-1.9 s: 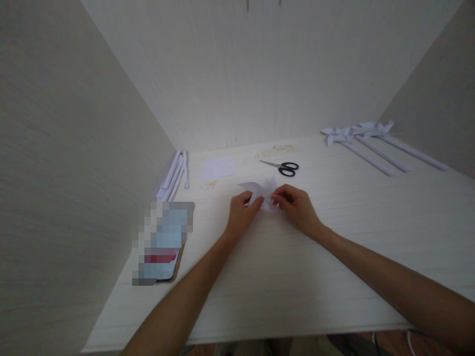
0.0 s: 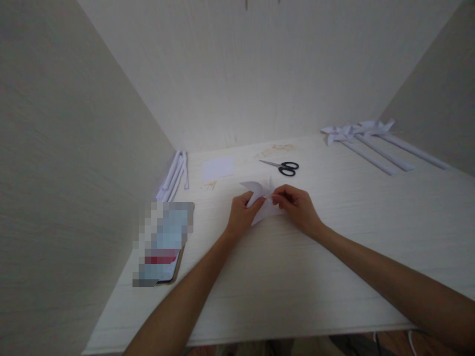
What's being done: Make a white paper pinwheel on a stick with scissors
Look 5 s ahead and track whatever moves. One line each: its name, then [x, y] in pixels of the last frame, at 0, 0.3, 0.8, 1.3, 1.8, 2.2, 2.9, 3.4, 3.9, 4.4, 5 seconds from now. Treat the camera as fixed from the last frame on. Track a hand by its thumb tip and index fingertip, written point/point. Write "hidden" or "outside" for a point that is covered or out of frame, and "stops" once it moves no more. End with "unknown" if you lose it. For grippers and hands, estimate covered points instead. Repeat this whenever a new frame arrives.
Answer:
white paper pinwheel sheet with slits: [266, 199] [266, 199] [265, 198] [264, 197] [266, 201] [269, 212] [269, 211] [267, 205] [268, 199] [270, 195] [271, 196]
left hand: [264, 198]/[263, 206] [268, 199]/[265, 207] [265, 199]/[263, 205] [262, 197]/[261, 205] [264, 200]/[262, 207] [268, 213]/[266, 210] [269, 213]/[267, 209] [267, 206]/[266, 205] [262, 200]/[266, 200] [264, 203]/[266, 203] [269, 201]/[265, 201]
right hand: [273, 196]/[274, 201] [271, 198]/[271, 202] [272, 196]/[273, 200] [272, 196]/[273, 199] [289, 180]/[288, 184] [281, 188]/[276, 187] [281, 194]/[275, 193] [282, 193]/[274, 191] [274, 197]/[274, 191] [276, 192]/[278, 186] [274, 193]/[275, 189]

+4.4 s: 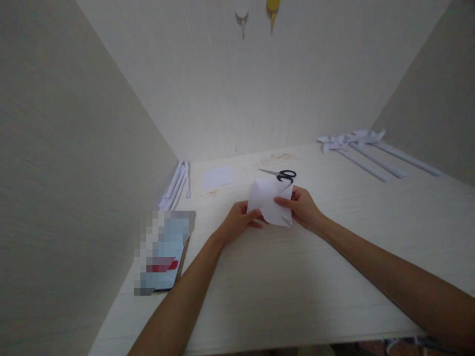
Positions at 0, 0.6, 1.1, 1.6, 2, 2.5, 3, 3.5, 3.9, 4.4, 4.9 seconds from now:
white paper pinwheel sheet with slits: [269, 203] [270, 203] [272, 202] [269, 198] [276, 193] [273, 199] [273, 200] stops
left hand: [264, 211]/[266, 211] [269, 209]/[265, 209] [267, 207]/[265, 203] [252, 199]/[247, 180] [263, 203]/[254, 204] [269, 206]/[268, 203] [264, 203]/[270, 196] [267, 207]/[264, 207] [265, 205]/[261, 202] [256, 200]/[257, 198] [256, 207]/[264, 200]
right hand: [275, 200]/[277, 194] [274, 201]/[274, 197] [273, 205]/[272, 204] [275, 198]/[273, 195] [278, 195]/[279, 192] [272, 204]/[273, 200] [273, 204]/[273, 199] [271, 206]/[272, 203] stops

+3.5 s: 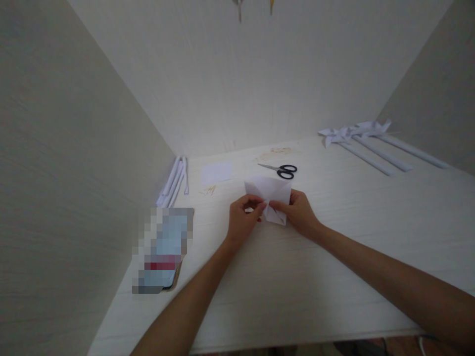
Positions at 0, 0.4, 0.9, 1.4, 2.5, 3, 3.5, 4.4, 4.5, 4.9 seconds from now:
white paper pinwheel sheet with slits: [269, 199] [269, 199] [269, 200] [271, 200] [271, 200] [270, 197] [268, 210] stops
left hand: [266, 204]/[263, 204] [263, 202]/[259, 199] [254, 197]/[255, 195] [254, 204]/[262, 196] [258, 208]/[266, 202] [260, 204]/[263, 198] [249, 214]/[265, 212] [261, 216]/[266, 209] stops
right hand: [270, 203]/[270, 200] [269, 203]/[270, 200] [269, 204]/[270, 201] [268, 203]/[268, 200] [270, 203]/[269, 199] [273, 198]/[274, 196] [275, 200]/[272, 188] [278, 208]/[282, 213] stops

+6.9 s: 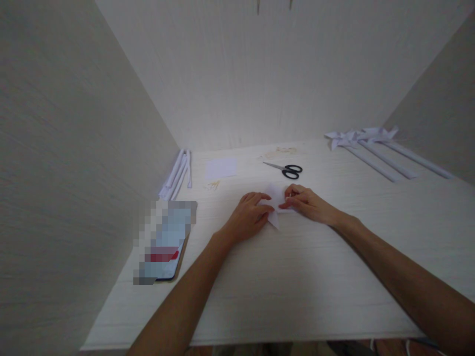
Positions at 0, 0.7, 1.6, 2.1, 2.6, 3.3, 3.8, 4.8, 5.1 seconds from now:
left hand: [268, 215]/[275, 212] [271, 219]/[279, 214] [260, 205]/[265, 197] [263, 202]/[265, 195] [275, 204]/[276, 208] [279, 204]/[278, 209] [271, 195]/[273, 193] [267, 196]/[276, 199] [270, 198]/[277, 201]

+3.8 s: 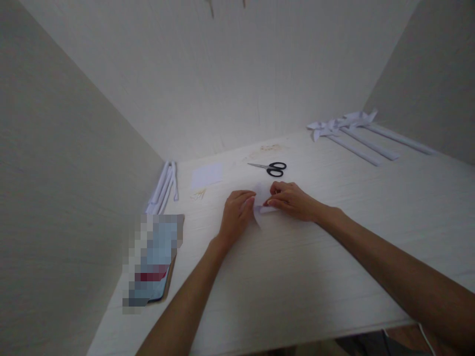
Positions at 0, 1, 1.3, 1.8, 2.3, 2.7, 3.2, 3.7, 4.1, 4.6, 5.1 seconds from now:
white paper pinwheel sheet with slits: [260, 204] [261, 204] [261, 205] [262, 205] [261, 204] [261, 205] [258, 203] [262, 201] [261, 200] [260, 196] [260, 193]
left hand: [254, 198]/[258, 196] [252, 200]/[261, 201] [255, 200]/[263, 203] [256, 202]/[263, 205] [253, 201]/[264, 206] [251, 200]/[262, 201] [246, 188]/[244, 183] [262, 200]/[244, 184] [258, 200]/[247, 187] [256, 196]/[247, 185] [260, 195]/[248, 183]

